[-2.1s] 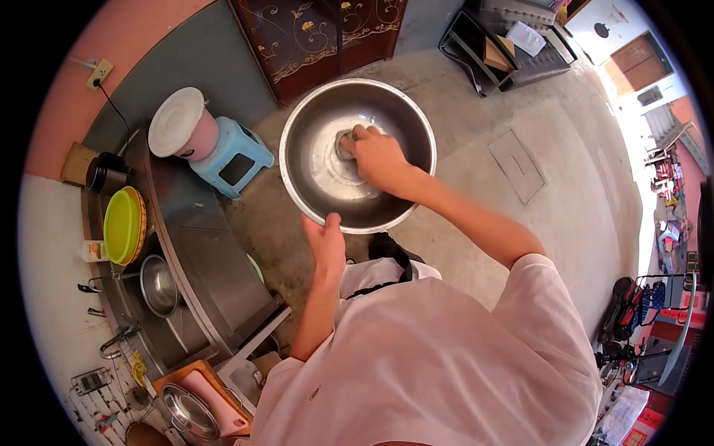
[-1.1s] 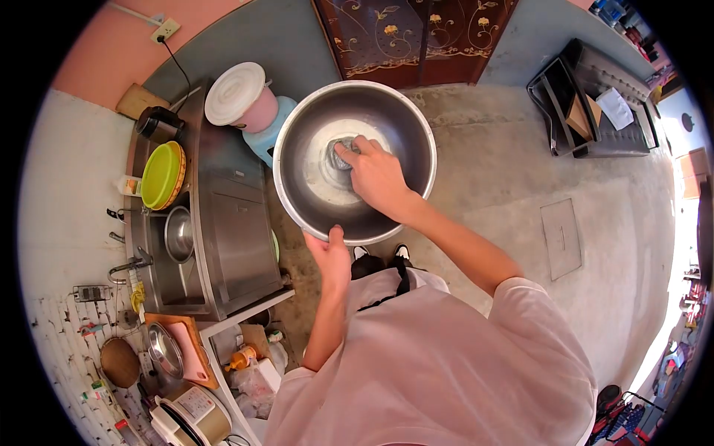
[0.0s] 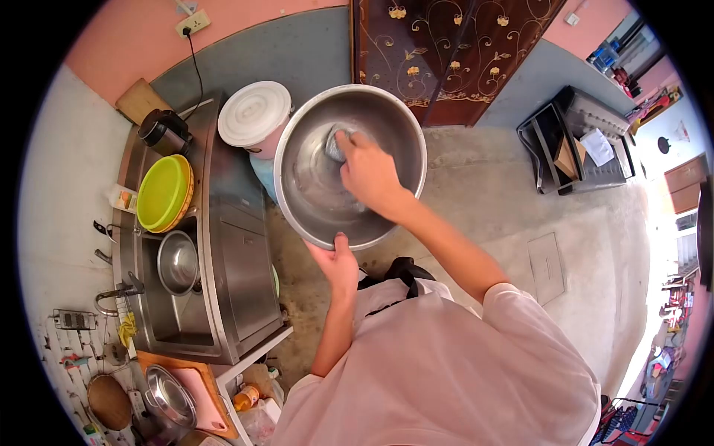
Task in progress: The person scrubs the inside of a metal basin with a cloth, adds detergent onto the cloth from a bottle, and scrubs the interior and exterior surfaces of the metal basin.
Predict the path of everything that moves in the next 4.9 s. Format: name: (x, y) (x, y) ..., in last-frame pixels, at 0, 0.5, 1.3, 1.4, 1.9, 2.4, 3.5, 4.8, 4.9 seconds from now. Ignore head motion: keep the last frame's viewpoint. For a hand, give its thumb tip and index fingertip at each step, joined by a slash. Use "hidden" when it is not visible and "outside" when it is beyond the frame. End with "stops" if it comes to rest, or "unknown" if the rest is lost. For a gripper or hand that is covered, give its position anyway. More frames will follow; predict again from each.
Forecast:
large stainless steel basin: (350, 167) (319, 184) (319, 190) (324, 193) (395, 215) (429, 213) (292, 210) (265, 195) (252, 200)
small gray scrubbing cloth: (337, 144) (300, 162) (316, 177) (325, 191) (385, 203) (411, 229) (321, 213) (221, 202) (236, 179)
left hand: (339, 234)/(309, 220) (316, 248)/(292, 234) (321, 252)/(288, 237) (329, 256)/(293, 242) (392, 278)/(353, 264) (417, 274)/(386, 257) (295, 258)/(275, 245) (266, 257)/(246, 246) (258, 261)/(240, 251)
right hand: (354, 162)/(342, 135) (314, 182)/(297, 159) (336, 184)/(320, 169) (348, 199)/(332, 181) (405, 214)/(391, 195) (423, 234)/(417, 215) (329, 214)/(327, 212) (230, 200)/(226, 196) (246, 180)/(239, 177)

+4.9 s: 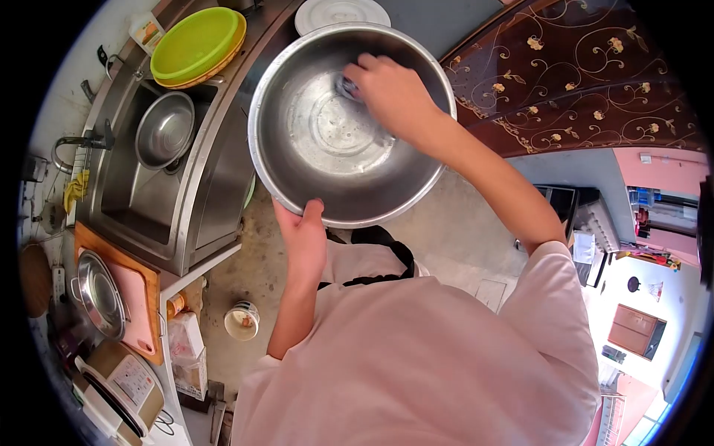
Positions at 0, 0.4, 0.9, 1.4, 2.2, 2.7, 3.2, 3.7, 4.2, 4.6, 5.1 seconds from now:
large stainless steel basin: (351, 125) (353, 125) (364, 118) (371, 108) (440, 82) (501, 129) (497, 163) (448, 175) (382, 183) (365, 203) (347, 195)
small gray scrubbing cloth: (349, 87) (359, 87) (366, 153) (380, 92) (412, 152) (511, 146) (477, 204) (456, 159) (405, 148) (345, 147) (295, 195)
left hand: (318, 201)/(293, 171) (321, 192)/(295, 163) (333, 183)/(308, 154) (341, 181)/(303, 147) (407, 160)/(376, 132) (475, 187)/(459, 169) (469, 205)/(460, 173) (420, 221)/(404, 190) (356, 231)/(337, 199) (321, 248)/(322, 235) (313, 248)/(309, 233)
right hand: (361, 98)/(355, 88) (366, 97)/(355, 85) (384, 167)/(370, 152) (389, 108)/(387, 93) (436, 171)/(420, 153) (505, 173)/(507, 144) (487, 229)/(472, 200) (458, 193)/(451, 168) (423, 171)/(408, 152) (384, 160)/(370, 157) (321, 212)/(296, 204)

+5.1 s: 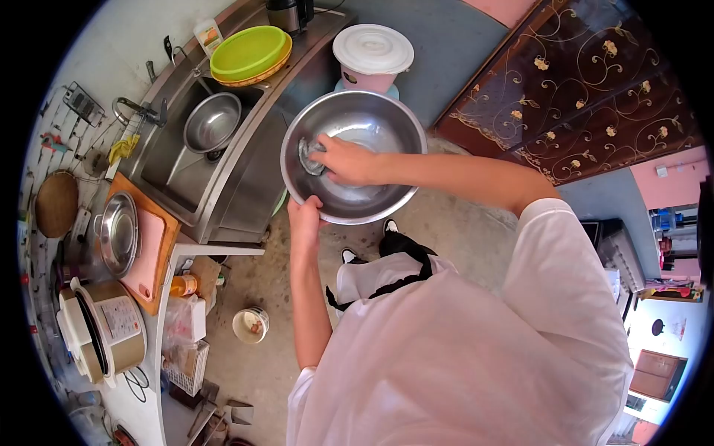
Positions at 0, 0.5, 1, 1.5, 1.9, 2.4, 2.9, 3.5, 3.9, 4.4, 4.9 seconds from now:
large stainless steel basin: (354, 157) (354, 146) (357, 140) (370, 143) (370, 148) (370, 147) (419, 147) (448, 157) (452, 158) (417, 148) (370, 149)
small gray scrubbing cloth: (311, 155) (315, 182) (337, 190) (315, 160) (355, 204) (387, 175) (398, 115) (447, 167) (425, 124) (380, 125) (344, 120)
left hand: (318, 199)/(318, 189) (322, 191)/(317, 172) (314, 178)/(319, 172) (317, 182)/(330, 175) (322, 185)/(326, 179) (343, 196)/(332, 176) (397, 197)/(383, 176) (440, 207)/(424, 193) (442, 209)/(429, 198) (405, 202)/(391, 187) (348, 203)/(330, 179)
right hand: (332, 174)/(311, 162) (320, 186)/(314, 178) (341, 197)/(337, 192) (318, 177)/(315, 167) (364, 211)/(349, 205) (401, 175)/(394, 170) (418, 130)/(410, 120) (455, 166)/(447, 161) (435, 128)/(432, 120) (393, 126)/(388, 117) (360, 118)/(349, 112)

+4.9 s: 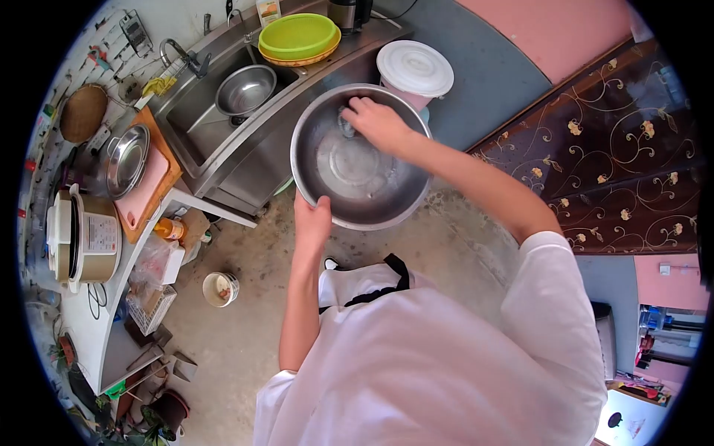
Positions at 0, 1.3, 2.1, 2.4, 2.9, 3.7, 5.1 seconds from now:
large stainless steel basin: (361, 157) (249, 85) (234, 115) (245, 140) (280, 137) (321, 110) (260, 68)
small gray scrubbing cloth: (347, 124) (297, 84) (261, 69) (235, 93) (245, 97) (300, 59) (330, 77)
left hand: (324, 201)/(317, 173) (244, 123)/(237, 118) (223, 159)/(225, 153) (216, 180)/(219, 172) (228, 166)/(231, 158) (267, 124)/(272, 119) (288, 110)/(283, 106)
right hand: (363, 126)/(354, 117) (316, 90)/(299, 80) (275, 69)/(267, 58) (245, 90)/(232, 84) (250, 94)/(247, 89) (308, 58)/(313, 56) (329, 71)/(327, 80)

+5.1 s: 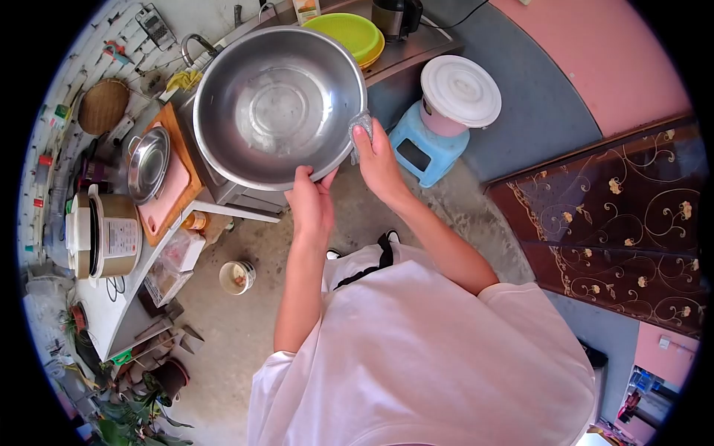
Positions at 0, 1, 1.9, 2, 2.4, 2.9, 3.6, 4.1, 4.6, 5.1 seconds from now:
large stainless steel basin: (280, 108) (386, 139) (432, 165) (431, 165) (362, 139) (319, 141) (318, 155) (378, 159) (406, 160) (415, 165)
small gray scrubbing cloth: (360, 130) (410, 62) (391, 103) (379, 111) (367, 130) (341, 152) (347, 149) (377, 199) (507, 153) (464, 155)
left hand: (310, 165)/(307, 154) (377, 196)/(383, 194) (393, 203)/(393, 199) (391, 201)/(391, 195) (338, 187)/(341, 181) (296, 187)/(301, 181) (291, 201)/(297, 194) (346, 207)/(345, 196) (375, 215)/(382, 211) (380, 207)/(361, 189)
right hand: (359, 125)/(357, 132) (410, 64)/(401, 65) (398, 106)/(388, 99) (391, 116)/(380, 110) (377, 134)/(363, 127) (351, 146)/(343, 138) (352, 158)/(347, 151) (387, 197)/(377, 190) (519, 135)/(504, 127) (452, 155)/(446, 150)

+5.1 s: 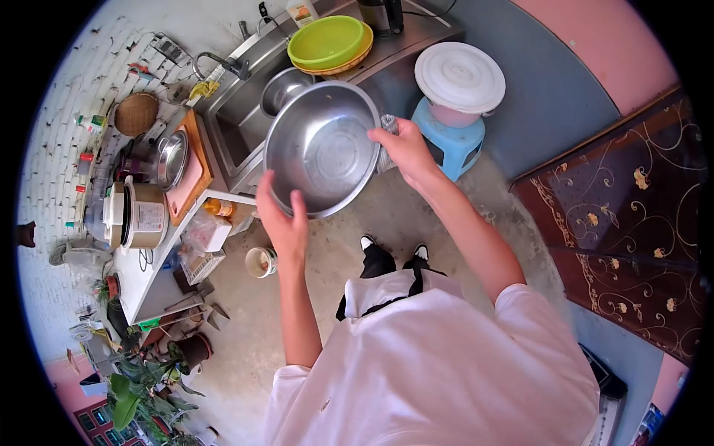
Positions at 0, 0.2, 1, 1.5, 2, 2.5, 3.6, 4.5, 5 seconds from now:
large stainless steel basin: (324, 149) (300, 153) (215, 100) (209, 106) (212, 93) (214, 99) (241, 101) (237, 100) (239, 107)
small gray scrubbing cloth: (387, 134) (362, 131) (202, 89) (207, 95) (217, 80) (250, 92) (220, 103) (246, 69) (227, 100)
left hand: (290, 188)/(269, 174) (333, 206)/(323, 201) (199, 109)/(209, 116) (199, 111)/(207, 118) (198, 104)/(206, 111) (194, 116)/(203, 117) (219, 117)/(230, 108) (210, 123)/(220, 117) (215, 114)/(229, 111)
right hand: (370, 135)/(367, 131) (344, 132)/(343, 129) (203, 105)/(198, 99) (209, 103)/(209, 92) (215, 79)/(220, 83) (247, 89)/(253, 97) (229, 105)/(222, 107) (246, 67)/(247, 72) (230, 95)/(229, 99)

